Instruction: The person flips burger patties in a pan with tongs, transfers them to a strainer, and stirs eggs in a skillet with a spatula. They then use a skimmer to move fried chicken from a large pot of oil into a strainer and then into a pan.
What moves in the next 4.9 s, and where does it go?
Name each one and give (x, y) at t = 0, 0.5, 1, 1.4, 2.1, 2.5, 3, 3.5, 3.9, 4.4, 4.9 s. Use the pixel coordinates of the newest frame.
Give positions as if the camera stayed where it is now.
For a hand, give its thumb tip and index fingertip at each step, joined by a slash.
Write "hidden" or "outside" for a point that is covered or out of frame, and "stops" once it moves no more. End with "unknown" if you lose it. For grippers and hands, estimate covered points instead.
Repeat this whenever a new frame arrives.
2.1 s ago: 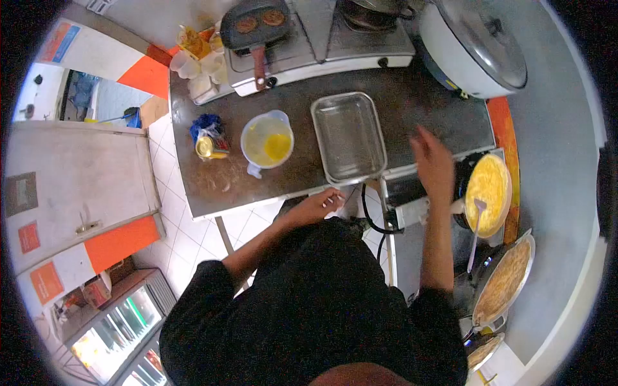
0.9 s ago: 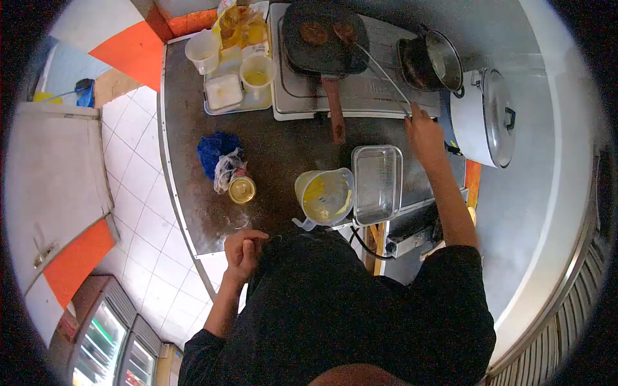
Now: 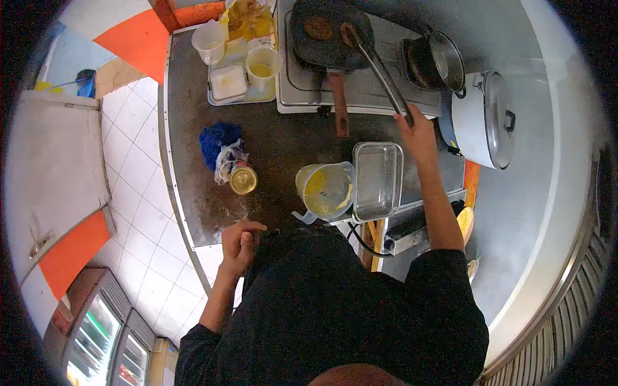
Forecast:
metal tongs: (381, 73) (359, 60) (376, 85) (380, 87) (401, 77) (397, 87) (390, 72) (393, 76) (399, 73) (394, 80) (387, 63)
burger patty: (318, 28) (317, 17) (351, 52) (351, 52) (351, 52) (351, 52) (353, 40) (348, 46) (351, 44) (352, 41) (350, 29)
left hand: (248, 231)/(262, 228) (225, 225)/(246, 223) (233, 227)/(253, 224) (232, 233)/(251, 231) (238, 235)/(255, 230) (237, 235)/(254, 231) (232, 237)/(251, 232) (236, 233)/(253, 229) (233, 235)/(251, 231) stops
right hand: (400, 115)/(409, 105) (391, 103)/(394, 90) (395, 125)/(395, 118) (400, 119)/(408, 102) (426, 119)/(430, 99) (423, 129)/(428, 107) (422, 114)/(422, 93) (424, 120)/(427, 103) (427, 122)/(431, 103) (422, 120)/(428, 97) (411, 104)/(416, 83)

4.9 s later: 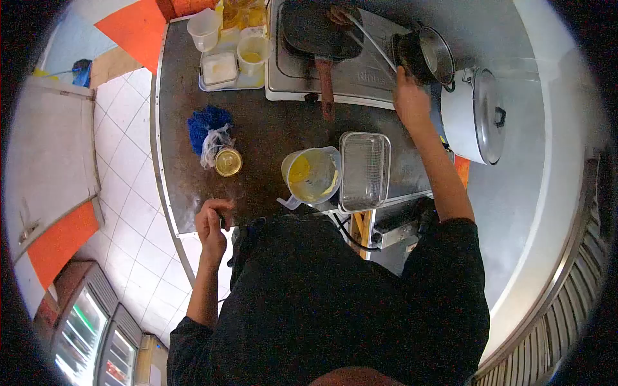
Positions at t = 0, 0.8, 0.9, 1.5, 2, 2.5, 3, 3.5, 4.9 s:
metal tongs: (373, 48) (379, 73) (399, 105) (417, 345) (396, 344) (405, 352) (441, 248) (372, 66) (372, 80)
burger patty: (339, 14) (375, 27) (402, 48) (444, 338) (406, 334) (417, 339) hidden hidden hidden
burger patty: (339, 18) (375, 33) (401, 53) (442, 337) (404, 334) (416, 339) hidden hidden hidden
purple spatula: hidden (437, 250) (437, 250) (437, 250) (437, 250) (437, 250) (437, 250) (437, 250) (460, 259)
left hand: (210, 210)/(230, 207) (257, 216)/(269, 213) (283, 214)/(289, 213) (404, 309)/(393, 303) (400, 335)/(392, 333) (404, 331)/(397, 329) (392, 284)/(389, 282) (372, 235)/(367, 238) (421, 252)/(416, 256)
right hand: (397, 91)/(403, 70) (382, 119)/(381, 114) (394, 158)/(393, 151) (398, 356)/(399, 355) (385, 352)/(389, 352) (390, 359)/(390, 359) (430, 284)/(440, 270) (373, 97)/(378, 91) (466, 280)/(466, 277)

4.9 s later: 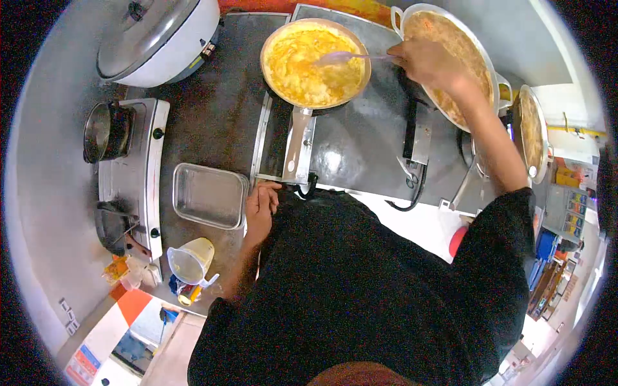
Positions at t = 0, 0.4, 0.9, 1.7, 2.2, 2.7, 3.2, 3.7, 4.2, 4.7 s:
purple spatula: (355, 57) (365, 52) (302, 29) (356, 66) (330, 96) (331, 49) (361, 91) (329, 50) (340, 85) (347, 102)
left hand: (266, 187)/(278, 188) (287, 156)/(292, 153) (266, 167)/(287, 177) (288, 185)/(283, 191) (294, 190)/(294, 194) (293, 192)/(292, 196) (291, 194)/(296, 193) (287, 201)/(288, 205) (340, 110)/(363, 117) (366, 129)/(373, 132)
right hand: (402, 61)/(397, 57) (394, 51)/(393, 48) (324, 2)/(319, 1) (400, 61)/(396, 55) (347, 121)/(354, 125) (359, 56)/(358, 48) (406, 99)/(394, 89) (361, 55)/(358, 49) (355, 123)/(353, 105) (511, 222)/(513, 218)

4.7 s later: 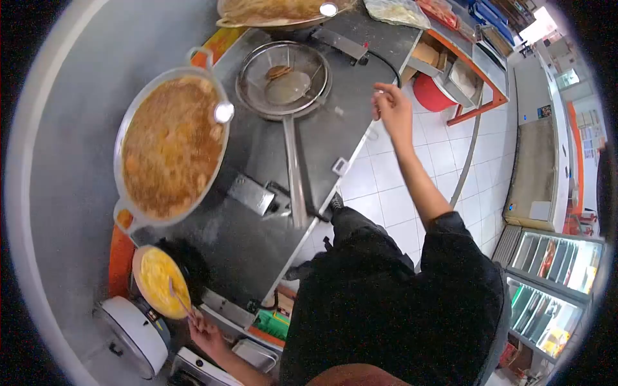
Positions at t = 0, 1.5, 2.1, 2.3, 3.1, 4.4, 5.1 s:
purple spatula: (181, 300) (192, 305) (194, 306) (189, 302) (177, 299) (157, 315) (150, 304)
left hand: (189, 320)/(193, 315) (202, 332)/(209, 328) (202, 330)/(208, 328) (200, 330)/(205, 327) (226, 336)/(226, 330) (264, 318)/(269, 313) (258, 321)/(266, 317)
right hand: (380, 97)/(375, 89) (367, 61)/(367, 59) (367, 61)/(367, 61) (374, 60)/(380, 63) (190, 292)/(179, 291) (140, 305)/(140, 303) (156, 298)/(152, 294)

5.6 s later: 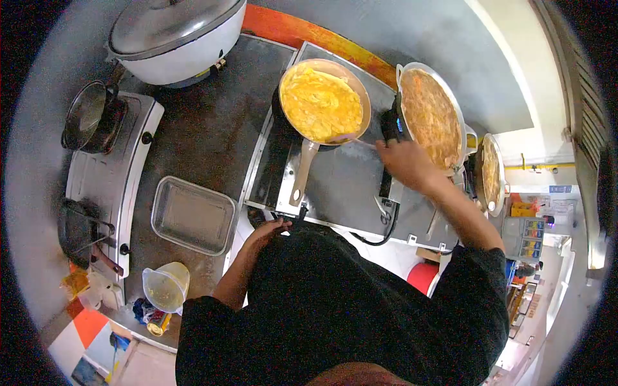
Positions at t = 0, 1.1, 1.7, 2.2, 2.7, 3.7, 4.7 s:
purple spatula: (357, 141) (347, 105) (340, 68) (331, 116) (347, 87) (359, 132) (345, 120)
left hand: (284, 219)/(290, 225) (284, 220)/(287, 223) (282, 220)/(287, 224) (283, 221)/(287, 227) (305, 166)/(313, 174) (303, 179)/(307, 187) (289, 204)/(296, 210)
right hand: (389, 154)/(386, 146) (373, 120)/(375, 120) (374, 72)/(371, 67) (371, 123)/(369, 117) (379, 96)/(381, 95) (399, 142)/(392, 140) (386, 130)/(382, 130)

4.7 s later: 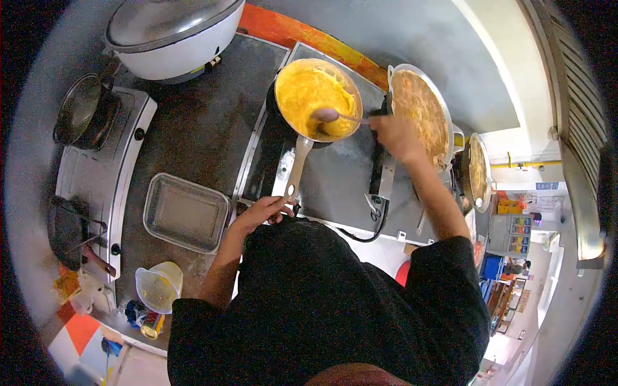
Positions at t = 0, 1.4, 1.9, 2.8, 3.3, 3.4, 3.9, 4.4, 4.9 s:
purple spatula: (341, 117) (327, 102) (364, 119) (334, 91) (346, 137) (343, 129) (359, 86) (343, 120) (382, 108)
left hand: (285, 199)/(292, 205) (293, 190)/(298, 193) (293, 190)/(299, 194) (292, 190)/(299, 194) (291, 191)/(298, 196) (290, 191)/(299, 196) (281, 219)/(283, 225) (276, 216)/(280, 218) (281, 218)/(282, 220)
right hand: (380, 127)/(376, 127) (339, 75)/(337, 76) (402, 127)/(399, 123) (358, 102)/(359, 102) (378, 150)/(380, 151) (368, 143)/(370, 144) (393, 91)/(400, 92) (376, 127)/(375, 126) (420, 105)/(420, 102)

